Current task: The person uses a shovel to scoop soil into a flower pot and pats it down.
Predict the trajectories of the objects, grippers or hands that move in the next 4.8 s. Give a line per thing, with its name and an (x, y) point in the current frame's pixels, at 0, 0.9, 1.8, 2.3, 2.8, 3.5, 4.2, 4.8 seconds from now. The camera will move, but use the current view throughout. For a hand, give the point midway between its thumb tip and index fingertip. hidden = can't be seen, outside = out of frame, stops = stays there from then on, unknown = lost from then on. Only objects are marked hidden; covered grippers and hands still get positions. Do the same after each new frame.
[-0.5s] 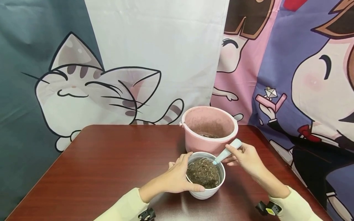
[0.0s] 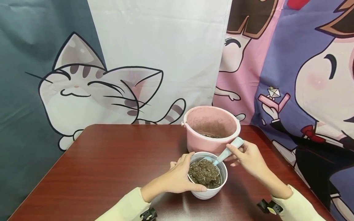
light blue garden shovel: (217, 161) (227, 148) (224, 147) (226, 123) (211, 121) (208, 123) (213, 125) (215, 126)
left hand: (200, 169) (200, 170) (200, 169) (192, 146) (191, 123) stops
right hand: (228, 147) (237, 132) (235, 128) (244, 106) (217, 109) (207, 113) (212, 115) (212, 116)

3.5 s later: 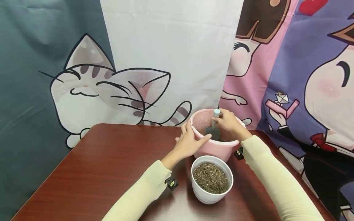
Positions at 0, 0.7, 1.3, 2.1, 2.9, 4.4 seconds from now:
light blue garden shovel: (214, 126) (219, 129) (221, 130) (218, 133) (215, 134) (217, 124)
right hand: (214, 117) (218, 119) (218, 120) (218, 129) (215, 129) (228, 112)

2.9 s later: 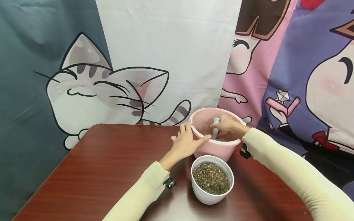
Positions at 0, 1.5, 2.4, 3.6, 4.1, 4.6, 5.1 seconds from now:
light blue garden shovel: (215, 133) (217, 123) (225, 121) (235, 153) (223, 163) (228, 159) (225, 156)
left hand: (199, 126) (199, 126) (197, 129) (204, 173) stops
right hand: (215, 128) (228, 110) (239, 109) (249, 134) (234, 145) (235, 143) (239, 137)

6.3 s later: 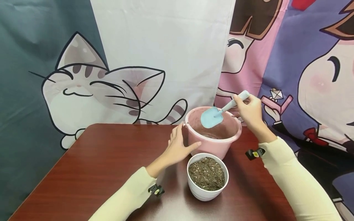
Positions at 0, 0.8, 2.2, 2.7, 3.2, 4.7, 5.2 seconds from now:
light blue garden shovel: (221, 112) (208, 124) (203, 127) (204, 128) (208, 127) (225, 126) (225, 151)
left hand: (191, 131) (193, 124) unknown
right hand: (234, 97) (209, 114) (204, 118) (204, 116) (215, 113) (240, 111) (238, 134)

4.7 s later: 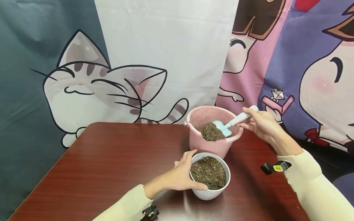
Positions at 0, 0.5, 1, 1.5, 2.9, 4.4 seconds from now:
light blue garden shovel: (227, 126) (227, 150) (222, 157) (233, 161) (219, 178) (218, 178)
right hand: (242, 111) (240, 133) (236, 142) (252, 148) (233, 186) (230, 187)

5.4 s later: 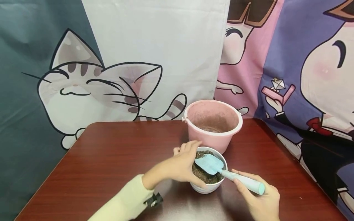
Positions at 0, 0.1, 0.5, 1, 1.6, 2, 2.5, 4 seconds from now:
light blue garden shovel: (222, 172) (220, 172) (216, 176) (219, 171) (222, 171) (215, 178) (217, 177) (229, 140)
left hand: (205, 164) (203, 164) (206, 166) (205, 164) (206, 164) (198, 166) (203, 164) (195, 162)
right hand: (237, 178) (234, 179) (228, 183) (230, 179) (234, 177) (229, 184) (230, 183) (245, 122)

